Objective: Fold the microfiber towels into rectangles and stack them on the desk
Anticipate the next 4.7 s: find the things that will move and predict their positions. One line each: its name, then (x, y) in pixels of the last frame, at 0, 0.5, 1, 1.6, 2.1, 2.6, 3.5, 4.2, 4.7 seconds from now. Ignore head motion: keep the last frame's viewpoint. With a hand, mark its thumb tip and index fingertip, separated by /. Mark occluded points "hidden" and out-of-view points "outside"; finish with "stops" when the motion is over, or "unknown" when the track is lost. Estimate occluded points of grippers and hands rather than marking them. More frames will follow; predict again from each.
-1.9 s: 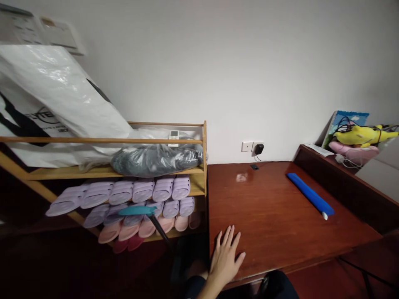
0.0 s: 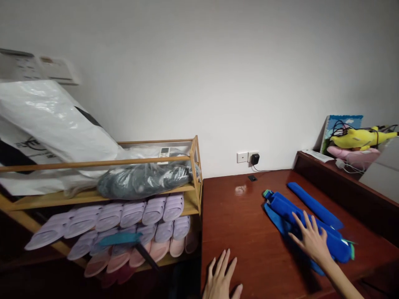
light blue microfiber towel: (284, 230) (288, 206) (289, 200) (267, 235) (267, 240) (255, 251) (264, 259) (258, 253) (249, 250)
bundle of rolled blue and green towels: (309, 225) (312, 208) (315, 204) (316, 208) stops
left hand: (235, 286)/(237, 258) (237, 283)/(237, 257) (237, 286)/(237, 258) (237, 288)/(238, 259) (239, 291)/(239, 262) (234, 287)/(236, 258) (252, 298)/(254, 277) (262, 264)/(263, 249) (220, 251)/(223, 234)
right hand: (292, 233)/(294, 217) (300, 218)/(301, 212) (308, 216)/(305, 210) (276, 258)/(276, 243) (271, 261)/(265, 257) unknown

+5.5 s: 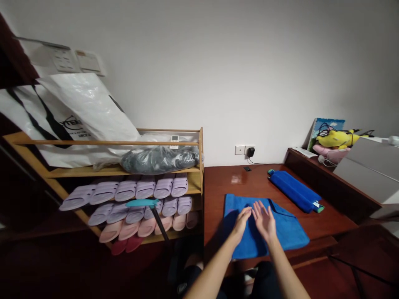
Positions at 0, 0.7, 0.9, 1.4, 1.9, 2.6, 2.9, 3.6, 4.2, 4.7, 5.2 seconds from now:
light blue microfiber towel: (262, 226) (252, 226) (250, 225) (249, 228) (253, 227) (254, 231) (254, 229) (255, 229) (256, 223) (258, 223) (256, 218)
left hand: (247, 214)/(250, 210) (228, 231)/(229, 218) (217, 230)/(218, 216) (234, 229)/(231, 214) (240, 232)/(237, 217) (237, 232)/(231, 218) (220, 214)/(216, 204) (211, 208)/(207, 198) (217, 215)/(214, 203) (226, 209)/(222, 199) (227, 209)/(224, 199)
right hand: (268, 209)/(258, 204) (269, 213)/(264, 211) (283, 216)/(278, 214) (268, 215)/(264, 212) (283, 208)/(281, 208) (268, 215)/(271, 208) (272, 216)/(278, 208) (272, 211)/(278, 205) (283, 214)/(285, 206) (290, 212)/(292, 204) (286, 197)/(285, 193)

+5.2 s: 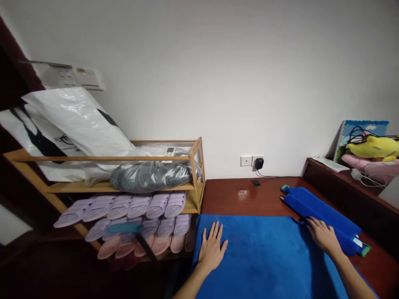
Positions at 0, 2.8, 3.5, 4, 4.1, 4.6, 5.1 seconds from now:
light blue microfiber towel: (265, 256) (257, 258) (252, 240) (242, 238) (243, 237) (246, 241) (246, 242)
left hand: (226, 240)/(223, 225) (251, 201)/(250, 200) (215, 189)/(216, 182) (205, 183)/(202, 183) (205, 183)/(202, 183) (206, 197)/(205, 190) (203, 195)/(203, 190)

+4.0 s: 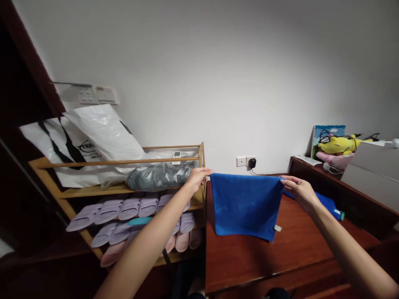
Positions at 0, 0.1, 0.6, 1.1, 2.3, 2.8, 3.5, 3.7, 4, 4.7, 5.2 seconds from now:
light blue microfiber towel: (245, 205) (245, 205) (248, 206) (248, 205) (257, 258) (243, 251) (244, 240) (241, 238) (242, 238) (243, 235) (242, 239)
left hand: (215, 172)/(212, 173) (215, 172)/(212, 172) (217, 182)/(215, 178) (215, 179)/(214, 177) (205, 215)/(197, 220) (218, 202)/(216, 203) (233, 213)/(234, 206) (233, 215)/(232, 206) (232, 214)/(230, 205) (234, 246)/(232, 229) (234, 247)/(230, 231)
right hand: (281, 180)/(280, 178) (280, 181)/(280, 177) (281, 179)/(282, 176) (286, 178)/(288, 175) (310, 210)/(313, 207) (265, 203)/(267, 205) (238, 217)/(237, 207) (244, 213)/(247, 205) (249, 210)/(252, 202) (251, 251)/(252, 234) (247, 246)/(249, 231)

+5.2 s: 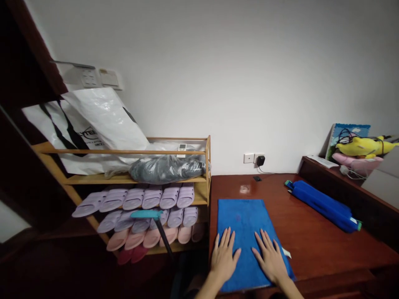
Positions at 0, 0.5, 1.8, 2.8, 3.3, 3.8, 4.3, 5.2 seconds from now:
light blue microfiber towel: (248, 241) (244, 230) hidden (233, 194) stops
dark blue microfiber towel: hidden hidden hidden hidden hidden (307, 205) (305, 244) (283, 263)
right hand: (253, 249)/(255, 232) (245, 245)/(249, 229) unknown

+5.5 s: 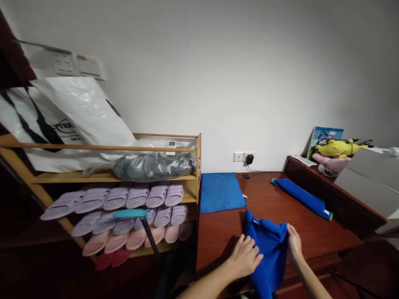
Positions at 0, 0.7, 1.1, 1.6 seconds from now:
dark blue microfiber towel: (268, 252) (268, 252) (275, 257) (276, 261)
left hand: (262, 258)/(257, 253) (258, 273)/(254, 260) (234, 276)/(241, 267) (243, 282)/(236, 277)
right hand: (286, 224)/(283, 226) (287, 220)/(285, 225) (313, 220)/(311, 223) (323, 223)/(320, 225)

